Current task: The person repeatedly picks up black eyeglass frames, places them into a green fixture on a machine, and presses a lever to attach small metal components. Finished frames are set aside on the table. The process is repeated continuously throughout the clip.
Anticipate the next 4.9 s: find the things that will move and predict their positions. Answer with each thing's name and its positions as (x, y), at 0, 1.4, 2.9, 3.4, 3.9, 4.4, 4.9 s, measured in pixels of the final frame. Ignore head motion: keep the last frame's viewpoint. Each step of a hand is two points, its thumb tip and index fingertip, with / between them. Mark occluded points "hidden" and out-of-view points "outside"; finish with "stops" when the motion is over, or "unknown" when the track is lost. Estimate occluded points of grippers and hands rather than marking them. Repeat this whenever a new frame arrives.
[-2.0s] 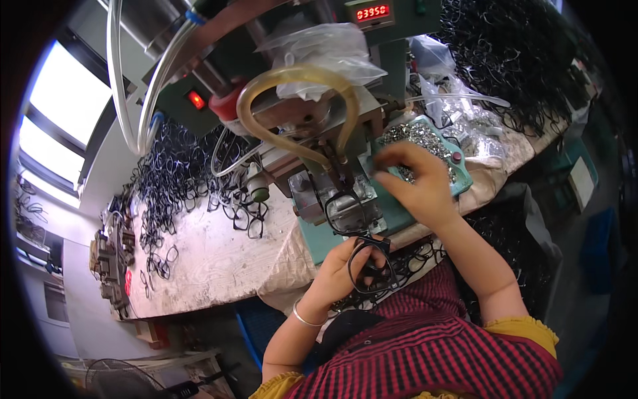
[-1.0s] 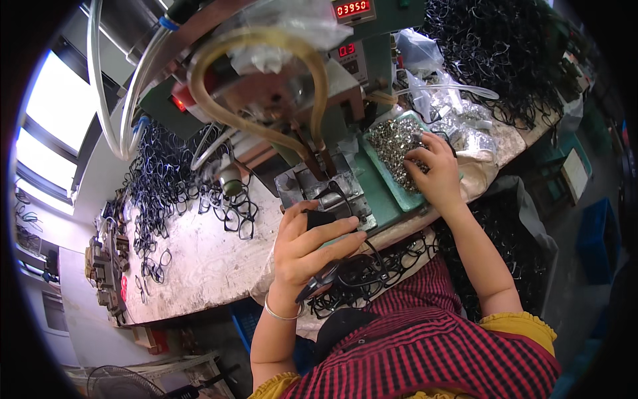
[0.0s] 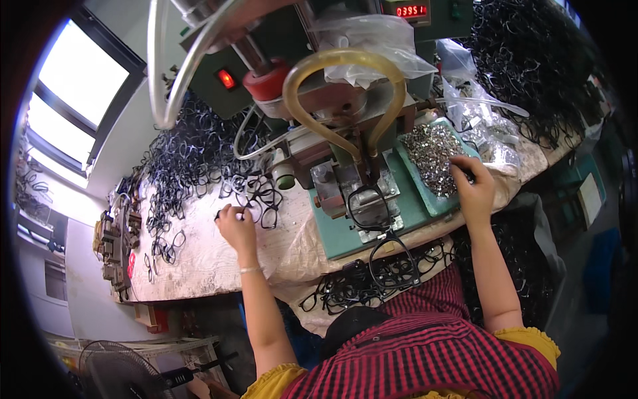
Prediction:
black eyeglass frame: (270, 208) (270, 208) (265, 214) (286, 265) (378, 236) stops
black eyeglass frame: hidden hidden hidden (281, 219) (281, 219) (281, 219) (244, 195)
left hand: (246, 212)/(242, 211) (421, 272)/(394, 265) (256, 209)/(259, 211) (297, 287)/(291, 275) (382, 243)/(388, 235) (220, 234)/(211, 221) (250, 206)/(247, 206)
right hand: (454, 170)/(454, 161) (440, 170)/(441, 162) (385, 172)/(386, 155) (386, 190)/(385, 155) (421, 157)/(422, 150) (447, 165)/(450, 158) (466, 163)/(464, 158)

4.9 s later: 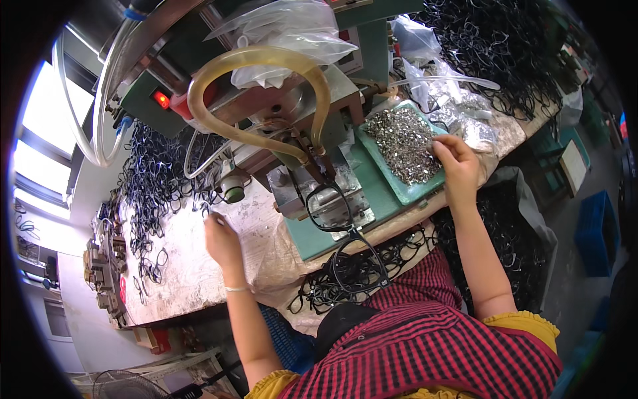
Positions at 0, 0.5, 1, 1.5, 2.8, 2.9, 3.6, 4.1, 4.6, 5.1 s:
black eyeglass frame: (211, 207) (219, 206) (183, 204) (346, 234) (346, 234) (346, 234) hidden hidden hidden hidden
clear eyeglass frame: hidden hidden hidden hidden hidden hidden (212, 238) (351, 236) stops
left hand: (220, 217)/(218, 217) (201, 214)/(196, 209) (193, 210)/(190, 192) (349, 243)/(356, 233) (243, 235)/(243, 220) (245, 237)/(244, 224) (219, 241)/(226, 233) (349, 246)/(356, 231) (198, 249)/(194, 242) (224, 229)/(222, 234)
right hand: (434, 143)/(431, 138) (347, 161)/(347, 151) (326, 176)/(329, 139) (408, 154)/(410, 143) (422, 158)/(418, 148) (380, 163)/(376, 144) (338, 188)/(335, 137) (398, 157)/(397, 149) (423, 133)/(421, 126) (447, 165)/(448, 158)

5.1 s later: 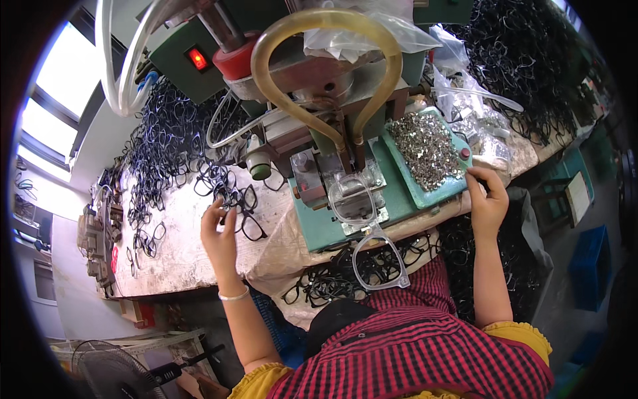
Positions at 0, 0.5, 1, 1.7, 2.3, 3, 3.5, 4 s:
black eyeglass frame: (249, 216) (256, 221) (342, 228) (245, 213) (240, 179) (363, 225) (367, 229) (367, 229)
black eyeglass frame: hidden hidden (251, 219) (251, 219) (251, 219) (251, 219) (251, 219) (233, 207)
left hand: (229, 210)/(227, 215) (250, 214)/(254, 214) (388, 283)/(351, 283) (225, 188)/(233, 196) (219, 148)/(219, 170) (410, 265)/(380, 264) (147, 301)/(136, 293) (247, 224)/(232, 216)
right hand: (464, 176)/(466, 169) (365, 158)/(373, 122) (363, 177)/(369, 126) (446, 153)/(445, 149) (350, 170)/(363, 140) (421, 159)/(420, 146) (439, 142)/(439, 135) (459, 162)/(460, 154)

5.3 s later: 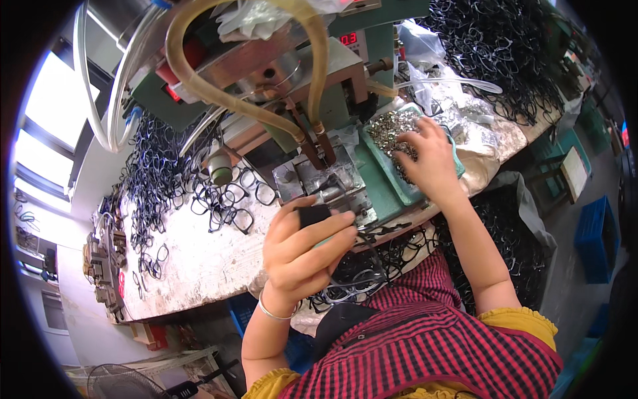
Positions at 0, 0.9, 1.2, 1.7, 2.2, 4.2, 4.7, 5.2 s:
black eyeglass frame: hidden (233, 216) (239, 229) (233, 219) (181, 212) (346, 232) hidden hidden
black eyeglass frame: hidden hidden hidden hidden hidden (253, 234) (188, 195) (348, 232)
left hand: (346, 238)/(350, 229) (232, 215)/(231, 207) (239, 230)/(238, 226) (232, 217)/(235, 218) (196, 220)/(196, 204) (242, 222)/(243, 220) (182, 212)/(183, 182) (346, 241)/(351, 229)
right hand: (399, 153)/(401, 139) (404, 145)/(402, 137) (452, 166)/(452, 159) (347, 163)/(350, 139) (337, 182)/(338, 143) (350, 169)/(351, 142) (332, 175)/(338, 138) (401, 153)/(403, 140)

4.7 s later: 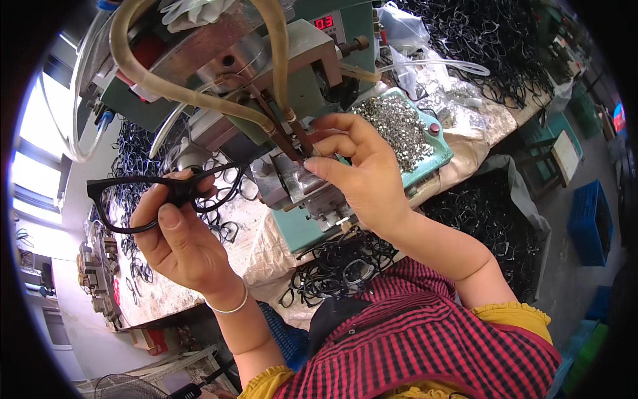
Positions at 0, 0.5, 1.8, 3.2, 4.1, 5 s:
black eyeglass frame: (167, 197) (335, 225) (343, 223) hidden hidden hidden
black eyeglass frame: hidden hidden (191, 201) (339, 219) (336, 223) hidden
black eyeglass frame: hidden hidden hidden (235, 186) (236, 185) (166, 227)
left hand: (158, 215)/(157, 184) (332, 235)/(336, 223) (198, 195)/(194, 192) (336, 202)/(352, 205) (245, 182)/(228, 179) (170, 231)/(167, 210)
right hand: (313, 167)/(319, 127) (387, 140)/(388, 127) (435, 155)/(436, 147) (394, 145)/(396, 137) (413, 131)/(412, 124) (309, 168)/(315, 131)

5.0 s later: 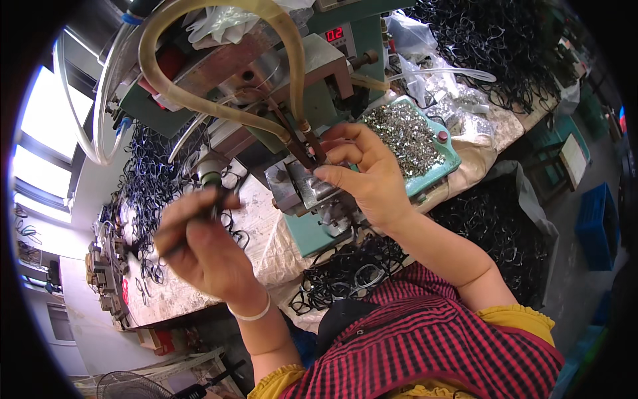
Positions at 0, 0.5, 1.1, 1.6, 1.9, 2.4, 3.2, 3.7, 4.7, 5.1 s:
black eyeglass frame: (184, 227) (342, 233) (343, 229) (343, 229) (343, 229) (343, 229) hidden hidden hidden hidden
black eyeglass frame: hidden hidden hidden hidden (166, 217) (175, 217) (343, 226) (343, 228) (343, 228) hidden
black eyeglass frame: hidden hidden hidden hidden hidden hidden (213, 230) (213, 230) (240, 210) (211, 287)
left hand: (187, 231)/(185, 212) (349, 232)/(351, 225) (178, 264)/(170, 258) (189, 209)/(192, 216) (153, 208)/(159, 215) (157, 218)/(166, 206) (389, 257)/(362, 260) (182, 275)/(177, 266) (229, 210)/(234, 207) (214, 291)/(212, 274)
right hand: (321, 174)/(326, 138) (404, 148)/(406, 137) (426, 124)/(423, 121) (440, 148)/(441, 142) (421, 161)/(421, 152) (329, 165)/(334, 131) (396, 154)/(397, 146) (434, 130)/(430, 123) (338, 164)/(339, 137) (333, 178)/(331, 141)

